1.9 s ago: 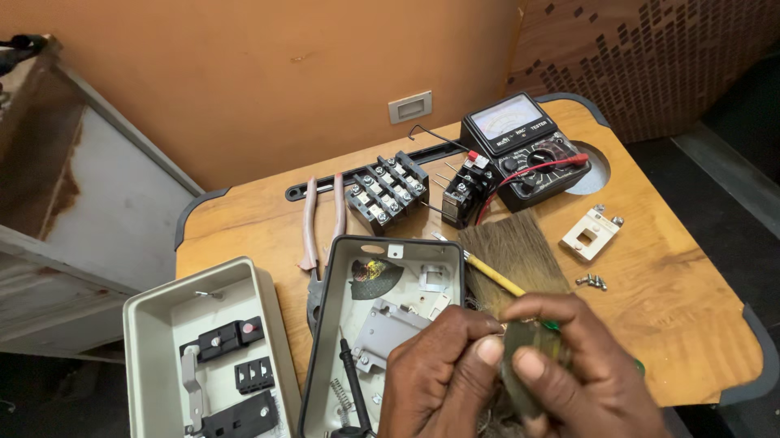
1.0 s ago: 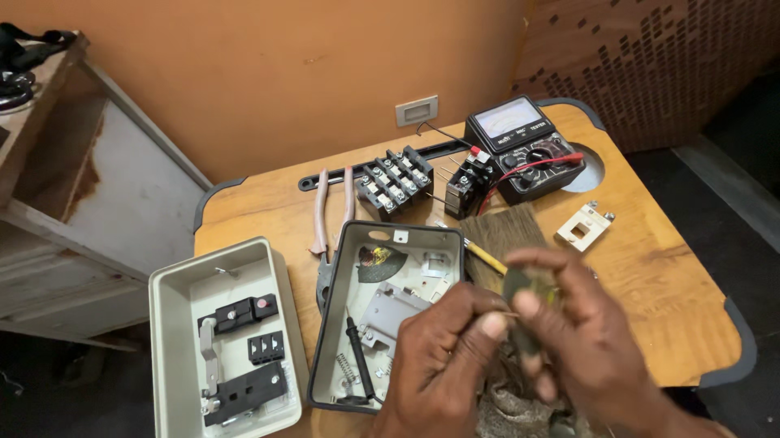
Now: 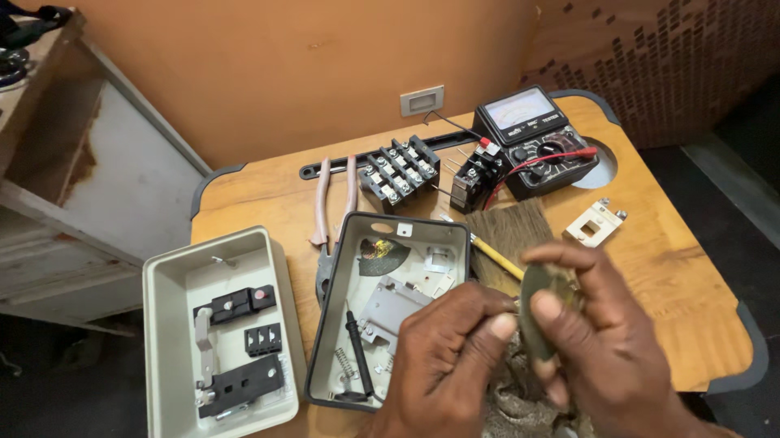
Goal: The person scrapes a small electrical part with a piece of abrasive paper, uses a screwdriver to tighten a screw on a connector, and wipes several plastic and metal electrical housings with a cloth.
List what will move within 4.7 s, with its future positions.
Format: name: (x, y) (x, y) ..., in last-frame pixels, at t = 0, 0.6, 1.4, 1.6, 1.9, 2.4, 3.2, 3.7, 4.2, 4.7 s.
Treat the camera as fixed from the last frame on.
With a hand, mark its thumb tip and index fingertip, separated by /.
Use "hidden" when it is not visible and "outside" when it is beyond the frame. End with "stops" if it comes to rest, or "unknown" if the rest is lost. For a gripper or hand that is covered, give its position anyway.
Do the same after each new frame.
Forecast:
dark abrasive disc fragment: (545, 304) (548, 307) (562, 299) (568, 289) (570, 286) (553, 300) (532, 320) (527, 327) stops
short black wire: (514, 311) (515, 304) (523, 318) (521, 319) (523, 325) (474, 291) (463, 287) stops
left hand: (507, 318)/(520, 328) (506, 319)/(517, 322) (515, 329)/(516, 311) (508, 322)/(515, 303) (502, 327)/(497, 304) (495, 303)/(491, 341) (487, 295)/(481, 335) stops
right hand: (548, 301)/(527, 267) (556, 305)/(532, 270) (574, 315)/(544, 298) (546, 334)/(542, 305) (540, 328)/(548, 305) (516, 337)/(530, 315) (526, 323)/(522, 282) (520, 329)/(516, 287) stops

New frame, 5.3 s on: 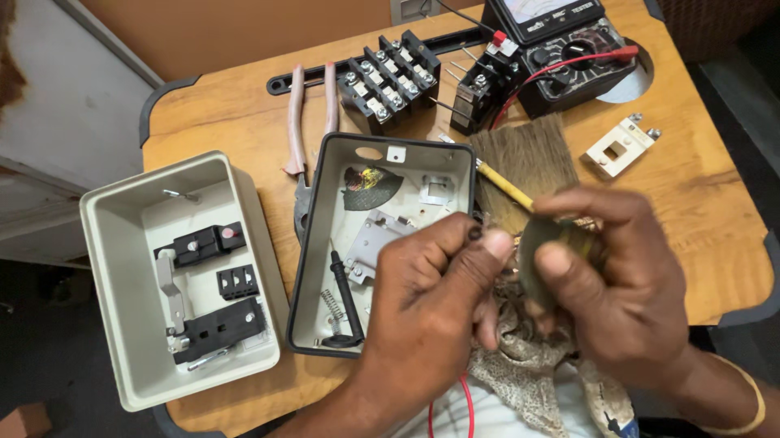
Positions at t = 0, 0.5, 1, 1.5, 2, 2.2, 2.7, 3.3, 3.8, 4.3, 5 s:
dark abrasive disc fragment: (556, 253) (548, 269) (547, 271) (562, 261) (552, 273) (547, 279) (568, 254) (594, 225) (590, 234) (621, 252) (559, 267)
short black wire: (475, 232) (475, 239) (473, 227) (479, 232) (474, 243) (472, 241) (475, 247) (513, 284) (514, 309) stops
left hand: (501, 241)/(505, 282) (501, 243)/(502, 276) (503, 237)/(503, 279) (507, 243)/(498, 290) (505, 247)/(499, 285) (501, 242)/(501, 279) (505, 247)/(505, 282) (507, 281)/(524, 264) (523, 260)/(525, 298) (509, 249)/(499, 297) (512, 249)/(516, 291)
right hand: (556, 255)/(549, 209) (542, 274)/(536, 229) (536, 280)/(545, 232) (555, 265)/(571, 218) (549, 275)/(548, 227) (532, 285)/(532, 238) (569, 255)/(563, 215) (549, 271)/(556, 243) (544, 272)/(555, 250) (594, 261)/(608, 213) (543, 279)/(539, 228)

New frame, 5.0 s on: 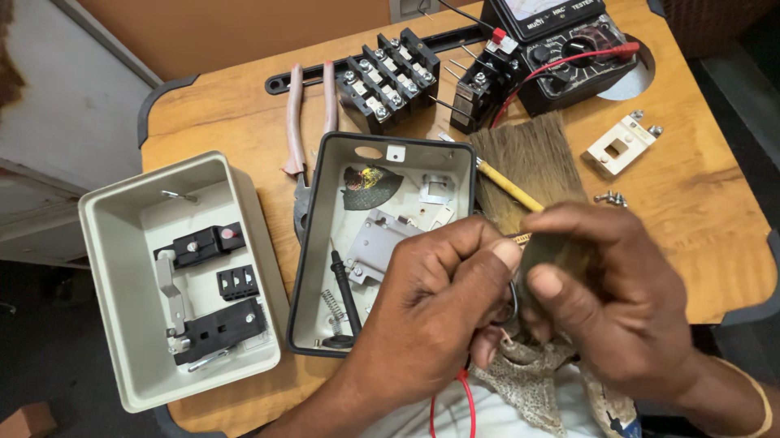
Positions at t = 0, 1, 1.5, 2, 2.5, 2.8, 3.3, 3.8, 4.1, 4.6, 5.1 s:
dark abrasive disc fragment: (558, 265) (562, 261) (573, 255) (570, 247) (573, 245) (569, 251) (576, 244) (658, 161) (682, 141) (700, 186) (720, 232)
short black wire: (511, 304) hidden hidden (522, 311) (526, 309) (526, 309) (528, 312) (527, 307) (532, 299) (614, 255) (686, 216)
left hand: (510, 247)/(515, 289) (526, 266)/(534, 295) (527, 273)/(533, 303) (520, 262)/(517, 299) (518, 256)/(520, 299) (516, 253)/(525, 295) (517, 262)/(526, 300) (515, 258)/(515, 294) (510, 266)/(510, 285) (602, 246)/(593, 245) (670, 229)/(678, 238)
right hand: (542, 277)/(538, 225) (564, 268)/(537, 224) (568, 253)/(542, 219) (560, 244)/(554, 206) (568, 251)/(569, 205) (564, 261)/(565, 214) (576, 256)/(575, 208) (665, 164)/(656, 114) (671, 138)/(666, 97) (603, 241)/(603, 218) (652, 256)/(647, 222)

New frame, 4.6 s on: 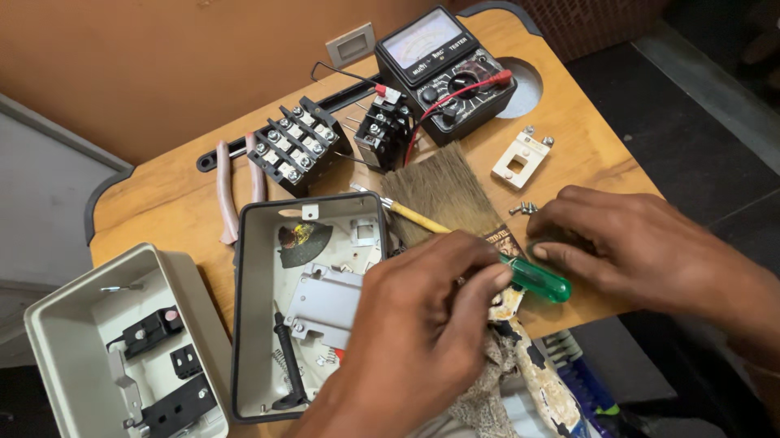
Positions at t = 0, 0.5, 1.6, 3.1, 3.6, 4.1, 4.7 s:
dark abrasive disc fragment: (576, 214) (598, 256) (598, 256) (598, 256) (598, 256) (598, 256) (575, 255)
short black wire: (496, 289) (562, 245) hidden (533, 209) stops
short bent black wire: hidden hidden (537, 205) (531, 173) (550, 208) (541, 238) (493, 237)
screwdriver with green handle and yellow shaft: (502, 260) (502, 260) (535, 287) (517, 266) (549, 270) (506, 255) (506, 255)
wide paintbrush with worn handle: (469, 221) (469, 221) (529, 281) (517, 287) (544, 276) (501, 263) (501, 263)
left hand: (499, 277)/(496, 275) (561, 254)/(572, 262) (545, 277)/(517, 205) (492, 261)/(529, 218) (522, 281)/(526, 250) (522, 261)/(516, 258) (479, 271)/(499, 215)
right hand: (543, 260)/(545, 236) (568, 276)/(560, 244) (548, 221)/(545, 204) (553, 167)/(555, 158) (584, 230)/(572, 214) (603, 253)/(598, 226) (598, 283)/(600, 237)

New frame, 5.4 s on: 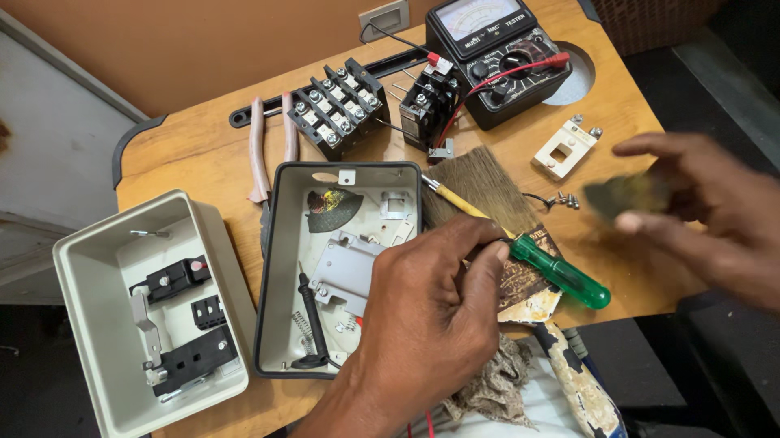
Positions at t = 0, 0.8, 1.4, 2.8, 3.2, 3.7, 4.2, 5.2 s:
dark abrasive disc fragment: (626, 197) (520, 231) (514, 242) (500, 242) (494, 266) (486, 275) (488, 266) (486, 255)
short bent black wire: (505, 241) (489, 263) (479, 260) (473, 259) (457, 311) (453, 308) (458, 315) (459, 329)
left hand: (499, 251)/(502, 243) (479, 274)/(485, 269) (478, 275)/(484, 281) (464, 281)/(473, 290) (456, 270)/(466, 275) (452, 264)/(463, 272) (459, 274)/(474, 282) (461, 284)/(481, 287)
right hand: (623, 218)/(622, 154) (524, 239)/(511, 203) (520, 239)/(493, 206) (517, 242)/(492, 204) (505, 263)/(485, 219) (497, 272)/(479, 233) (505, 268)/(486, 226) (531, 270)/(515, 223)

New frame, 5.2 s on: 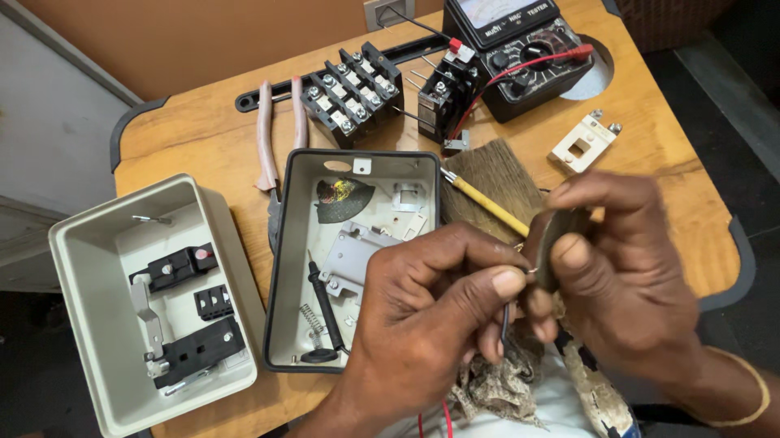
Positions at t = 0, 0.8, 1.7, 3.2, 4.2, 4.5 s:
dark abrasive disc fragment: (557, 241) (558, 249) (559, 265) (577, 239) (555, 257) (553, 257)
short bent black wire: (505, 319) (522, 252) hidden (489, 238) (469, 222) (469, 229)
left hand: (508, 273)/(527, 277) (511, 271)/(515, 265) (492, 305)/(511, 256) (510, 264)/(522, 289) (504, 261)/(507, 282) (502, 257)/(500, 280)
right hand: (584, 261)/(566, 213) (570, 255)/(544, 211) (548, 275)/(527, 231) (539, 278)/(545, 249) (544, 270)/(560, 215) (541, 267)/(557, 221)

